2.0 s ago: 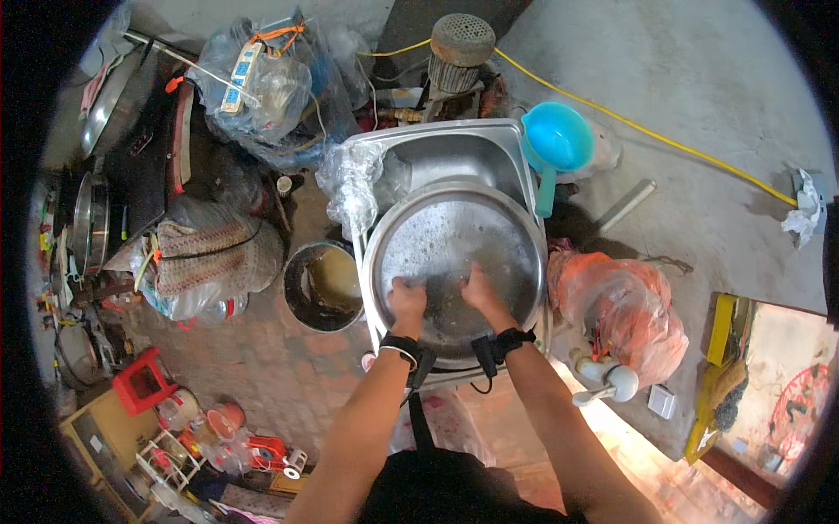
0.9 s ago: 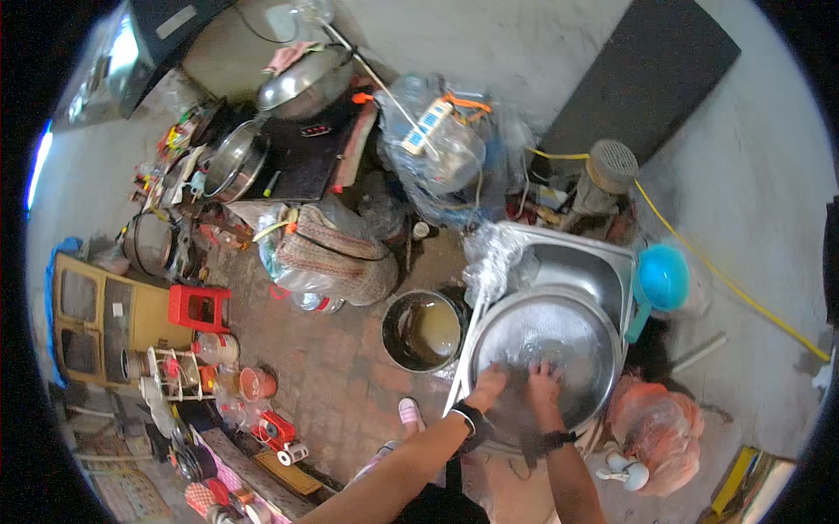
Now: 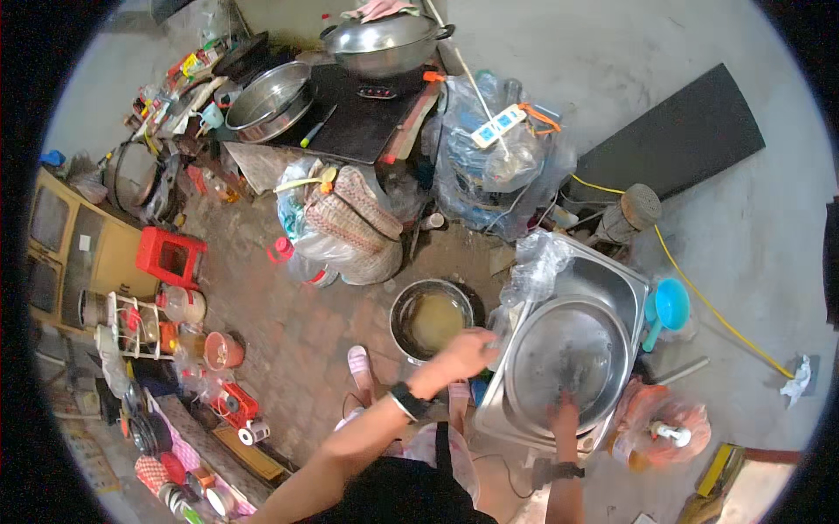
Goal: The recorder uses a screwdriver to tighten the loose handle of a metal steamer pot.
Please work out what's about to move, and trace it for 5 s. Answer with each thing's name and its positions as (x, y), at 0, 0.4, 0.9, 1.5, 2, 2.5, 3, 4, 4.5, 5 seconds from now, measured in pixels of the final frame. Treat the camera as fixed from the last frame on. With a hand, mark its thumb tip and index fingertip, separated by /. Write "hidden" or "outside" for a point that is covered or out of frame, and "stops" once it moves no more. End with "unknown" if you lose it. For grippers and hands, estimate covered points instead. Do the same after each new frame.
domed steel pot lid with knob: (380, 33) (380, 33) (380, 33) (391, 40) (376, 32) (259, 96) (254, 129) (179, 214) (178, 233) (205, 188)
pink cleaning cloth: (380, 9) (380, 9) (380, 9) (382, 15) (373, 7) (257, 74) (254, 86) (347, 126) stops
left hand: (499, 349)/(496, 334) (294, 312)/(294, 305) (246, 329)/(245, 329) (229, 333)/(227, 338) (241, 312)/(243, 318) (216, 197)/(222, 197) (208, 159)/(217, 152) (141, 255)/(154, 252) (143, 274)/(154, 273) (160, 230)/(174, 220)
right hand: (550, 402)/(564, 387) (524, 399)/(550, 385) (447, 192)/(459, 155) (381, 12)/outside (368, 1)/outside (250, 72)/(252, 66) (242, 84)/(241, 78) (299, 124)/(306, 128) (300, 119)/(298, 122) (311, 118)/(313, 120)

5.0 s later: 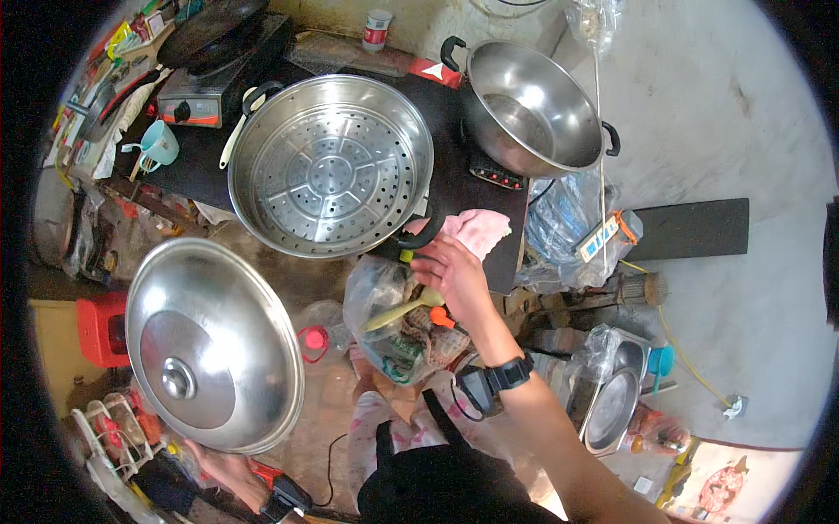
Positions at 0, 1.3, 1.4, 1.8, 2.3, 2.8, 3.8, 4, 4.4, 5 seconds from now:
domed steel pot lid with knob: (214, 343) (545, 113) stops
knife with grey and green handle: (412, 249) (412, 249) (412, 249) (416, 224) (445, 260) (492, 317) (450, 283) (452, 282) (469, 273) (426, 294)
left hand: (184, 446)/(191, 417) (486, 116)/(480, 115) (475, 125)/(466, 120) (251, 223)/(249, 207) (308, 272)/(315, 266) (395, 242)/(404, 246) (381, 257)/(392, 257) (377, 255)/(388, 255) (368, 257)/(379, 258) (357, 257)/(368, 261)
right hand: (440, 240)/(431, 234) (507, 320)/(496, 325) (480, 312)/(473, 312) (383, 258)/(388, 241) (442, 272)/(459, 259) (509, 319)/(515, 309) (470, 310)/(480, 293) (470, 309)/(481, 293) (481, 312)/(492, 299) (445, 325)/(463, 310)

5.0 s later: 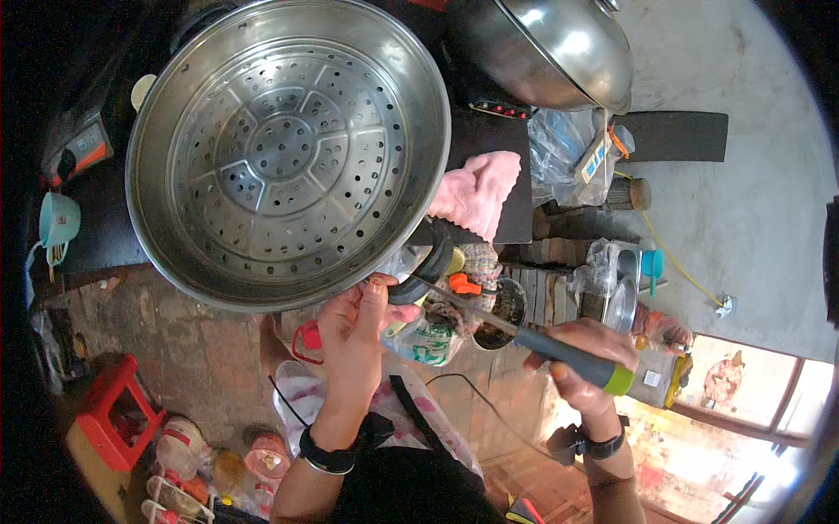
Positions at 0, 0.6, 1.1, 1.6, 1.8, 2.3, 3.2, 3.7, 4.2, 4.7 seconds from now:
perforated steel steamer pot with black handles: (287, 152) (290, 161) (291, 162) (291, 172) (289, 172) (297, 155) (448, 268) (599, 361) (658, 353) (665, 321)
knife with grey and green handle: (540, 343) (551, 344) (543, 363) (528, 384) (528, 380) (584, 419) outside outside (678, 481) (691, 435)
left hand: (378, 279)/(390, 274) (375, 285)/(388, 283) (369, 289)/(382, 286) (372, 300)/(386, 301) (372, 298)/(387, 298) (323, 261)/(363, 264) (424, 422)/(430, 392) (538, 433)/(542, 415) (616, 403)/(613, 394) (630, 361)/(627, 352)
right hand: (546, 354)/(553, 322) (545, 367)/(551, 345) (549, 382)/(549, 348) (532, 394)/(544, 357) (530, 388)/(540, 357) (513, 379)/(525, 353) (514, 501)/(536, 495) (566, 505)/(585, 497) (618, 455)/(628, 450) (632, 416)/(640, 409)

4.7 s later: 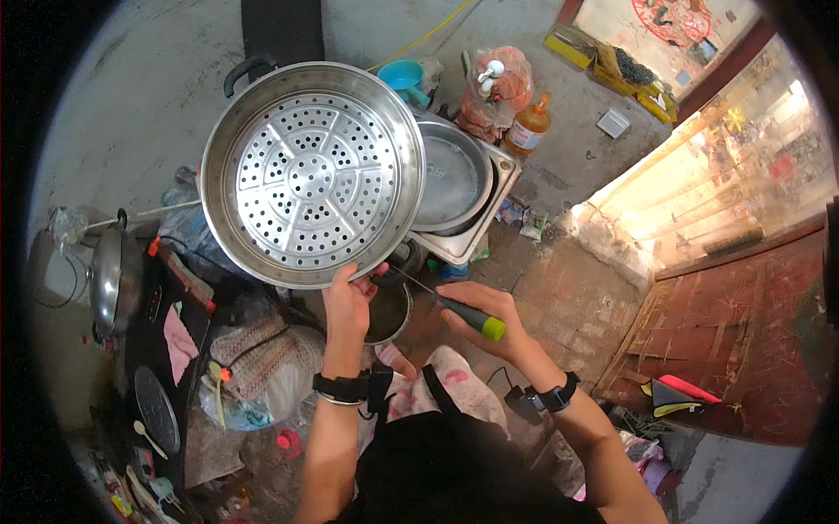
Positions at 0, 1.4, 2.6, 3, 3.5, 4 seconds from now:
perforated steel steamer pot with black handles: (313, 174) (347, 179) (352, 163) (347, 139) (345, 125) (349, 121)
knife with grey and green handle: (459, 309) (475, 182) (485, 183) (500, 155) stops
left hand: (355, 259)/(360, 247) (384, 221)/(394, 217) (370, 206)/(382, 201) (363, 185)/(376, 179) (361, 171)/(377, 166) (363, 169)/(382, 165)
right hand: (449, 313)/(446, 289) (464, 196)/(455, 175) (475, 183)/(466, 168) (489, 158)/(476, 146) (489, 154)/(475, 143) (495, 151)/(482, 144)

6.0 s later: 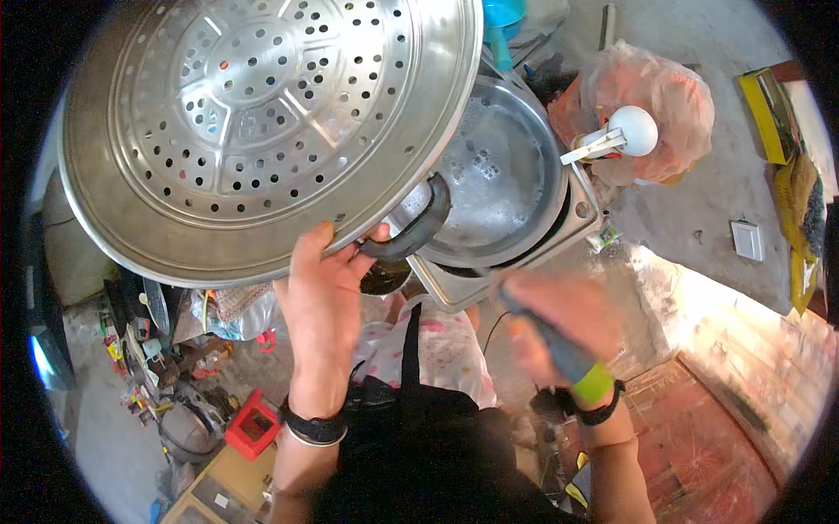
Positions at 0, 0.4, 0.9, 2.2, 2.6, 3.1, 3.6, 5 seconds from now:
perforated steel steamer pot with black handles: (266, 98) (256, 84) (262, 92) (262, 94) (247, 100) (249, 95) (249, 94) (238, 129)
knife with grey and green handle: (544, 334) (492, 364) (492, 360) (514, 282) (485, 331) (525, 309) (527, 307) (489, 341)
left hand: (322, 221)/(334, 198) (318, 215)/(312, 186) (315, 209)/(331, 187) (357, 224)/(328, 203) (343, 224)/(314, 202) (339, 224)/(314, 203) (336, 223)/(304, 195) (327, 206)/(331, 180)
right hand: (514, 319)/(515, 286) (472, 360)/(469, 323) (479, 362)/(475, 334) (481, 277)/(483, 233) (459, 306)/(458, 274) (495, 289)/(501, 247) (499, 300)/(505, 271) (474, 330)/(479, 294)

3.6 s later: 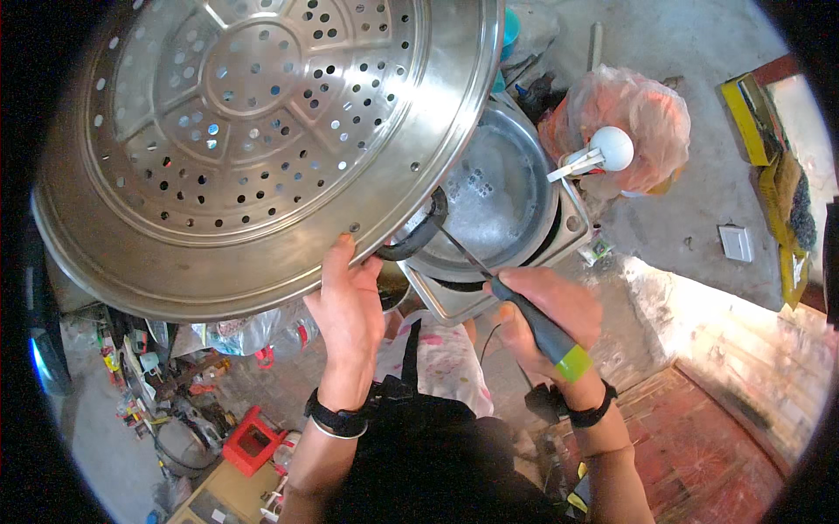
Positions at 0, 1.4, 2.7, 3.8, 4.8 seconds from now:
perforated steel steamer pot with black handles: (266, 111) (255, 143) (261, 147) (272, 177) (253, 182)
knife with grey and green handle: (524, 309) (491, 340) (494, 326) (528, 290) (473, 320)
left hand: (347, 235)/(316, 209) (339, 219)/(341, 195) (325, 210)/(348, 185) (322, 224)/(344, 204) (320, 226)/(337, 205)
right hand: (498, 304)/(504, 276) (477, 330)/(481, 297) (473, 336)/(476, 299) (496, 315)/(496, 284) (458, 320)/(453, 289)

